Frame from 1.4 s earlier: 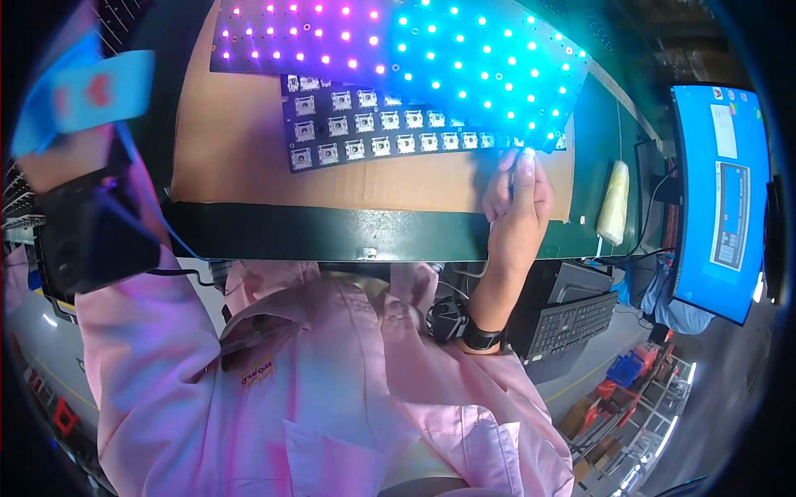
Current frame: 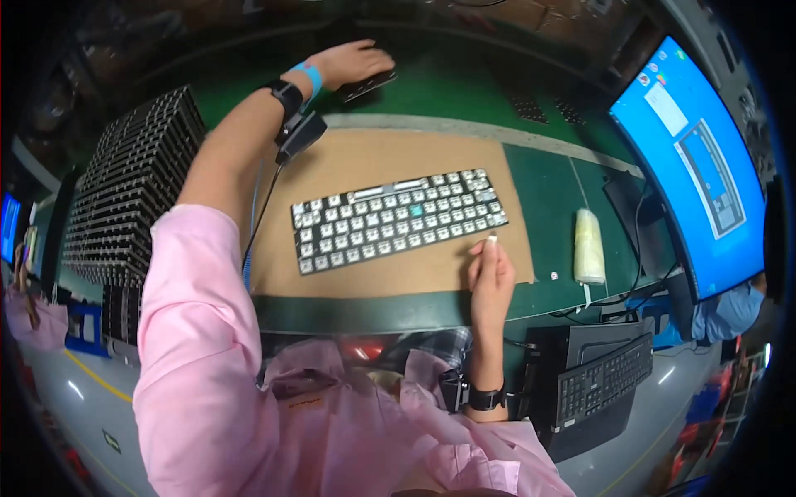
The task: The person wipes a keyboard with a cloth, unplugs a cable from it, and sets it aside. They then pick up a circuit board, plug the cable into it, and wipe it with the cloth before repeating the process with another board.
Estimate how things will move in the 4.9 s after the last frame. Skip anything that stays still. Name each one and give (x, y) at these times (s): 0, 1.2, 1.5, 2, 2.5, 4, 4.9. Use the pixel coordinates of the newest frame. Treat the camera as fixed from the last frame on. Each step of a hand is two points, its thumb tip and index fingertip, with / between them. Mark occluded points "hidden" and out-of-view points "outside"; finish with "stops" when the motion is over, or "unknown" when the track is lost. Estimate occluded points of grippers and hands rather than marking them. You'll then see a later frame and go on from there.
black LED circuit board: (366, 84) (390, 89) stops
black LED circuit board: hidden (102, 274) hidden (350, 153) (369, 175) (394, 197) (383, 192)
white USB cable: (493, 241) (504, 235) (503, 235) (485, 300) (508, 237) (455, 305) (461, 308)
left hand: (343, 76)/(388, 63) (128, 282)/(76, 252) unknown
right hand: (491, 242)/(471, 254) (503, 241)/(483, 249) (508, 233)/(488, 238) (506, 223)/(498, 217) (480, 226)/(483, 216) (470, 240)/(446, 255) (478, 241)/(458, 258)

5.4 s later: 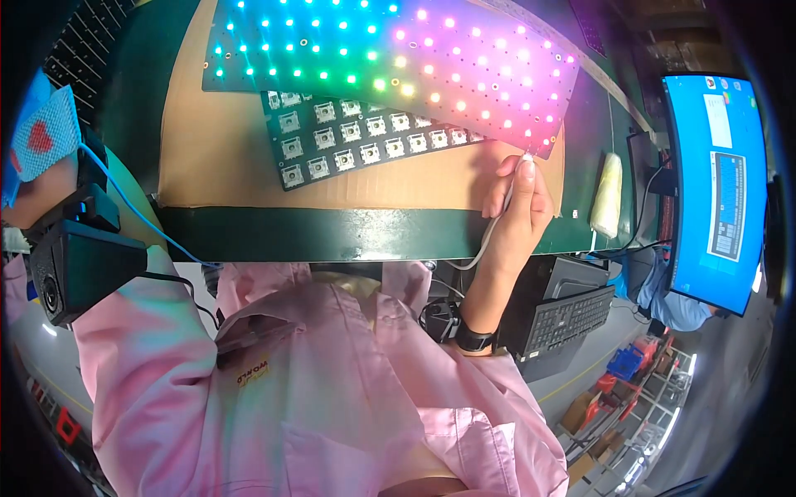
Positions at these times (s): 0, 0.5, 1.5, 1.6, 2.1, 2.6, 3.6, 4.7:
black LED circuit board: (398, 56) (398, 56) outside hidden outside outside outside hidden
black LED circuit board: hidden hidden hidden hidden hidden hidden (33, 221) (431, 97)
white USB cable: (490, 230) (489, 233) (512, 192) (501, 186) (511, 157) (520, 184) (530, 219) (513, 253)
left hand: (89, 117)/(59, 71) (207, 60)/outside outside unknown
right hand: (530, 159)/(494, 171) (528, 162)/(496, 171) (502, 180)/(469, 194) (513, 181)/(479, 192) (509, 165)/(483, 175) (513, 175)/(485, 181) (551, 112)/(539, 110) (586, 180)/(561, 170)

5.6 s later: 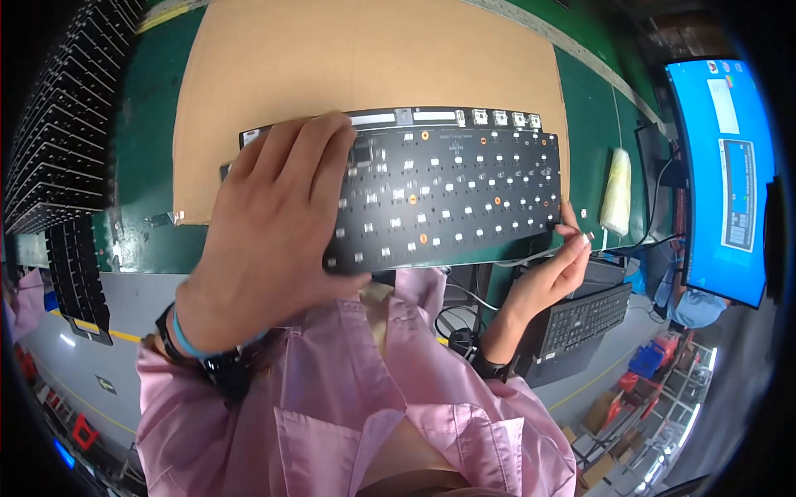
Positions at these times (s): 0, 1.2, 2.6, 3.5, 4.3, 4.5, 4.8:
black LED circuit board: (417, 196) (412, 159) (375, 183) (370, 184) (422, 150) (407, 151) (454, 85)
keyboard plate with switches: (423, 119) hidden hidden hidden hidden hidden (455, 100)
white USB cable: (529, 260) (509, 267) (329, 263) (327, 257) (362, 267) stops
left hand: (339, 259)/(352, 131) (352, 225)/(363, 93) (300, 227)/(282, 114) (300, 225)/(290, 113) (258, 232)/(242, 176) (283, 221)/(272, 204) (239, 175)/(210, 126)
right hand: (582, 235)/(553, 231) (580, 207)/(551, 202) (330, 268)/(315, 288) (327, 262)/(311, 287) (551, 132)/(562, 120) (542, 125)/(551, 110) (645, 130)/(669, 111)

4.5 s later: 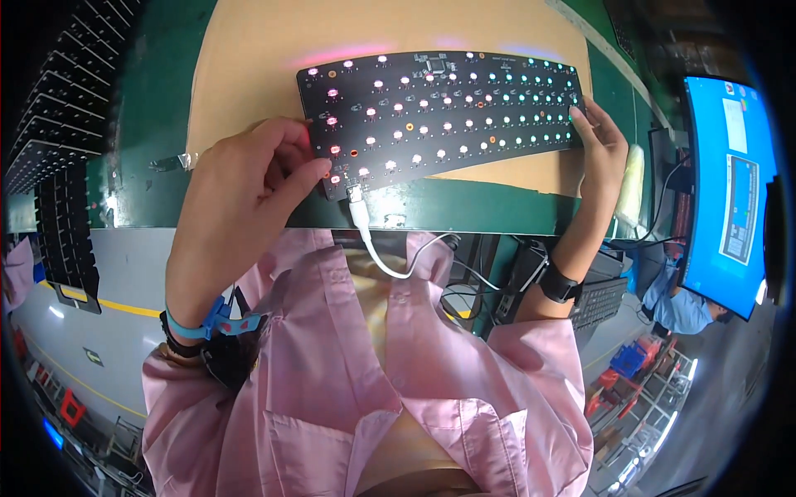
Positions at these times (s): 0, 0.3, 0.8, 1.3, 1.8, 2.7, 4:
black LED circuit board: (448, 114) (523, 53) (465, 87) (437, 110) (439, 105) (410, 106) (433, 104)
keyboard plate with switches: hidden (521, 70) (468, 69) (439, 95) (438, 91) (427, 103) (440, 93)
pale yellow cloth roll: (631, 186) (631, 186) (631, 186) (631, 186) (634, 153) (539, 82) (425, 67)
left hand: (315, 170)/(303, 152) (298, 96)/(281, 30) (269, 62)/(275, 39) (264, 120)/(283, 81) (299, 156)/(295, 70) (279, 143)/(283, 80) (212, 98)/(264, 75)
right hand: (572, 110)/(580, 98) (669, 131)/(691, 119) (584, 122)/(590, 73) (628, 166)/(648, 136) (608, 168)/(635, 156) (475, 177)/(547, 79) (416, 138)/(449, 72)

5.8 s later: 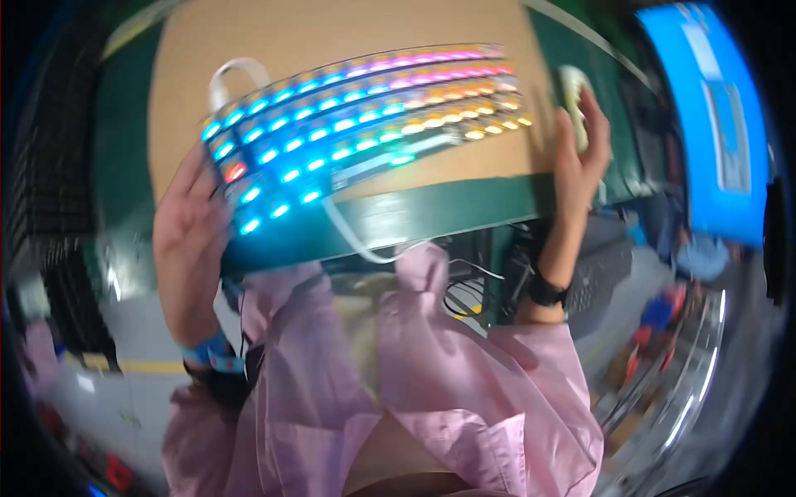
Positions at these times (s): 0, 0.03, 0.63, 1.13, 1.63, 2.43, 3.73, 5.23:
black LED circuit board: (361, 134) (360, 132) (373, 139) (339, 139) (328, 141) (342, 149) (367, 136) (443, 31)
keyboard plate with switches: (358, 122) (354, 120) (360, 130) (334, 129) (328, 129) (335, 138) (350, 119) (374, 95)
white USB cable: (363, 252) (363, 252) (363, 252) (363, 252) (363, 252) (363, 252) hidden (470, 253)
left hand: (221, 211)/(212, 142) (219, 210)/(210, 142) (203, 166)/(214, 140) (162, 172)/(178, 146) (154, 187)/(174, 156) (156, 187)/(174, 154) (188, 183)/(138, 155) (370, 104)/outside
right hand: (569, 117)/(590, 97) (556, 118)/(577, 92) (518, 124)/(546, 84) (509, 120)/(512, 76) (505, 123)/(502, 72) (503, 125)/(496, 65) (498, 111)/(548, 51) (297, 199)/(300, 213)

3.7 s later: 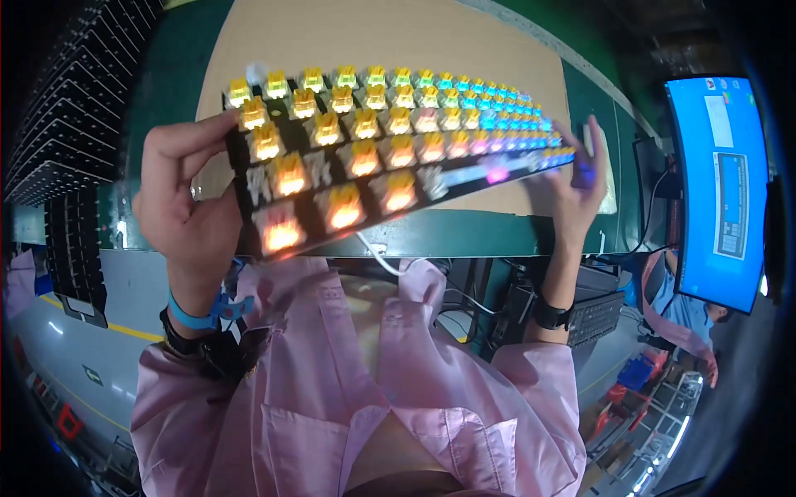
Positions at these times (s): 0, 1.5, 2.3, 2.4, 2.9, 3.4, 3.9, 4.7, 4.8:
black LED circuit board: (417, 155) (509, 78) outside outside outside outside outside hidden hidden
black LED circuit board: hidden hidden hidden hidden hidden hidden (58, 181) (202, 57) (431, 63)
keyboard plate with switches: (417, 137) (434, 120) stops
white USB cable: hidden (501, 277) (510, 271) (515, 271) (535, 246) (522, 256) (520, 255) (532, 249) (532, 248)
left hand: (262, 152)/(223, 105) (450, 130)/(519, 6) outside unknown
right hand: (538, 160)/(590, 116) (371, 197)/(362, 211) (429, 167)/(404, 179) (473, 174)/(443, 185) (571, 192)/(545, 198) (585, 198)/(555, 212) (586, 194)/(558, 200) stops

